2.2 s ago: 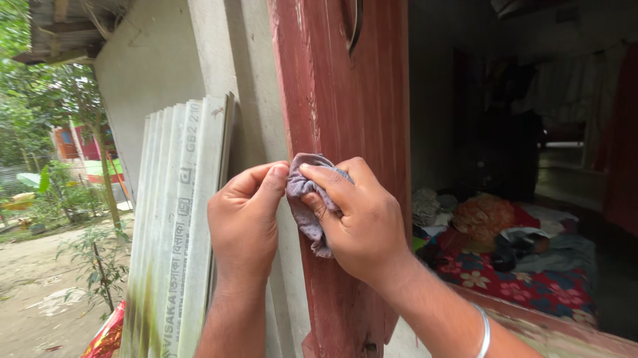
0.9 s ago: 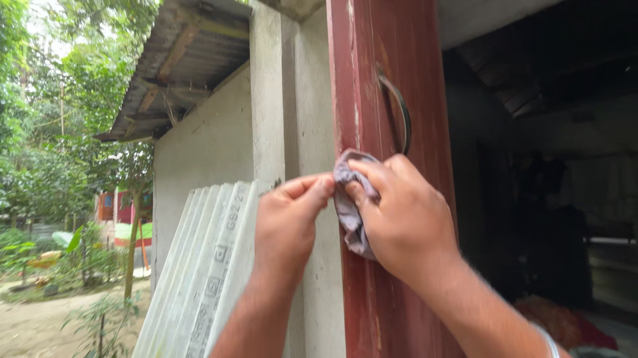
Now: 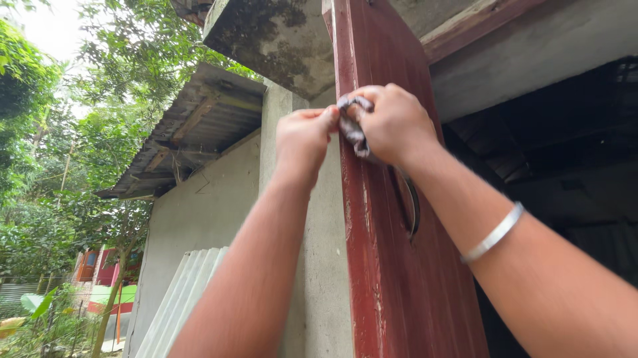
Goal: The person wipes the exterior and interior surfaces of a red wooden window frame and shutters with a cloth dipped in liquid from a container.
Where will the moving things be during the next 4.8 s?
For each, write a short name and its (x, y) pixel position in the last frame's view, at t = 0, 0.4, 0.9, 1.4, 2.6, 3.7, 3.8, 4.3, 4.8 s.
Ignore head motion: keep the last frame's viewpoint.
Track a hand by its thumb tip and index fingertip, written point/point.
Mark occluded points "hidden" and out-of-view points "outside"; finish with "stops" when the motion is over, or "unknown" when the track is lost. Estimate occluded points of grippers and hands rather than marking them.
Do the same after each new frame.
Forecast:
purple-grey cloth: (352, 125) (331, 124) (304, 251) outside outside outside outside outside outside
left hand: (337, 110)/(338, 116) (318, 108)/(316, 115) (295, 240)/(299, 244) (291, 354)/(297, 353) outside outside outside outside outside
right hand: (351, 108)/(351, 102) (328, 107)/(328, 103) (303, 243)/(305, 233) outside/(300, 342) outside outside outside outside outside

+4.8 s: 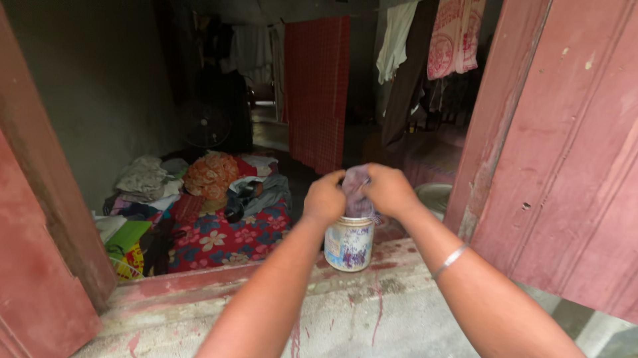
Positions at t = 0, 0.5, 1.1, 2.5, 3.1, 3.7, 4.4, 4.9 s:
purple-grey cloth: (357, 189) (354, 195) (351, 200) (352, 188) (350, 182) (345, 184) (347, 177) (344, 182)
left hand: (347, 183)/(345, 174) (332, 194)/(337, 178) (329, 196)/(335, 182) (340, 187)/(340, 172) (344, 178)/(337, 176) (332, 183)/(336, 183) (336, 172)/(339, 172) (333, 182)/(337, 177)
right hand: (363, 186)/(359, 172) (347, 211)/(341, 211) (359, 204)/(348, 204) (356, 185)/(351, 173) (357, 179)/(345, 163) (347, 193)/(339, 184) (352, 161)/(346, 162) (337, 190)/(331, 184)

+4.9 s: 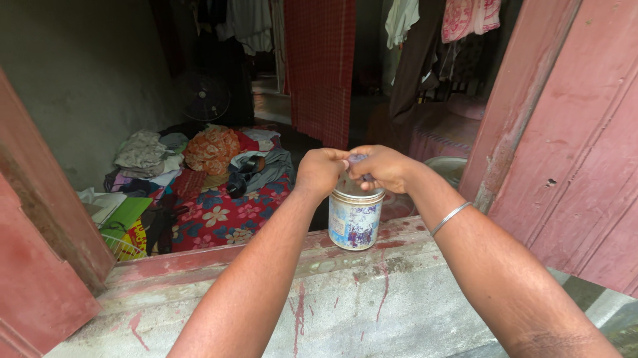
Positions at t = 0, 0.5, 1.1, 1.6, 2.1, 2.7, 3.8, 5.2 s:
purple-grey cloth: (358, 164) (339, 163) (351, 158) (496, 110) outside outside outside outside
left hand: (346, 164)/(351, 158) (332, 164)/(335, 162) (342, 158)/(347, 157) (481, 96)/(482, 94) outside outside outside outside
right hand: (350, 173)/(344, 165) (335, 174)/(339, 173) (343, 163)/(352, 165) (476, 126)/(507, 75) outside outside outside outside

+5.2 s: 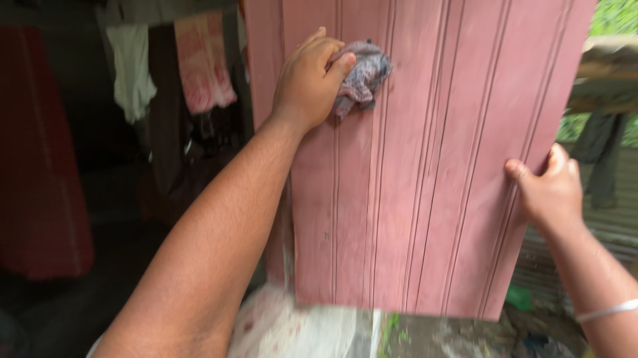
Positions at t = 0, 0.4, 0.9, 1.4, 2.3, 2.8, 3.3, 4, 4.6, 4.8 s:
purple-grey cloth: (361, 76) (380, 19) outside (355, 1) outside outside outside outside outside outside
left hand: (350, 58)/(341, 56) (354, 1)/outside outside outside outside outside outside outside outside outside
right hand: (508, 165)/(539, 148) (491, 175)/(501, 164) outside outside outside outside outside outside outside outside

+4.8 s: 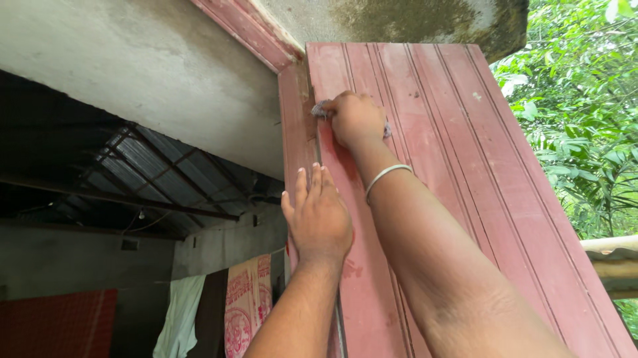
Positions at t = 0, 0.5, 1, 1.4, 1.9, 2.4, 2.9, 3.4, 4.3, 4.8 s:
purple-grey cloth: (323, 110) (333, 113) (347, 126) (352, 132) (362, 125) (380, 129) (388, 132) (391, 159) (382, 179) (373, 179)
left hand: (334, 194)/(323, 168) (334, 192)/(323, 167) (333, 195)/(321, 169) (332, 194)/(321, 169) (334, 194)/(323, 167) (334, 193)/(325, 167) (334, 192)/(322, 166) (332, 197)/(323, 171) (336, 210)/(320, 183) (336, 212)/(320, 185)
right hand: (336, 113)/(326, 109) (344, 117)/(334, 114) (360, 131)/(351, 128) (367, 135)/(360, 134) (376, 131)/(370, 127) (394, 133)/(385, 130) (402, 135)/(392, 130) (407, 167)/(394, 161) (396, 182)/(388, 178) (385, 184)/(378, 181)

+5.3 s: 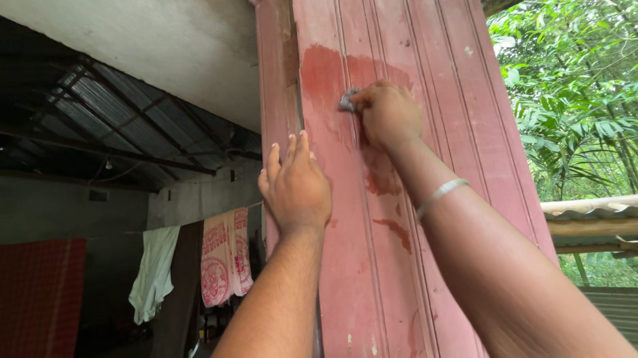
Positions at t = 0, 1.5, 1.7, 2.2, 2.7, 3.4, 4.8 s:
purple-grey cloth: (349, 100) (314, 126) (316, 142) (309, 108) (315, 161) (324, 164) (349, 157)
left hand: (311, 159)/(300, 134) (313, 165)/(301, 141) (315, 164)/(302, 143) (317, 168)/(306, 149) (313, 181)/(305, 169) (307, 180)/(300, 168) (310, 178)/(293, 159)
right hand: (364, 108)/(353, 105) (330, 132)/(318, 126) (329, 148)/(321, 145) (327, 113)/(316, 112) (324, 168)/(318, 163) (343, 167)/(329, 164) (364, 161)/(356, 157)

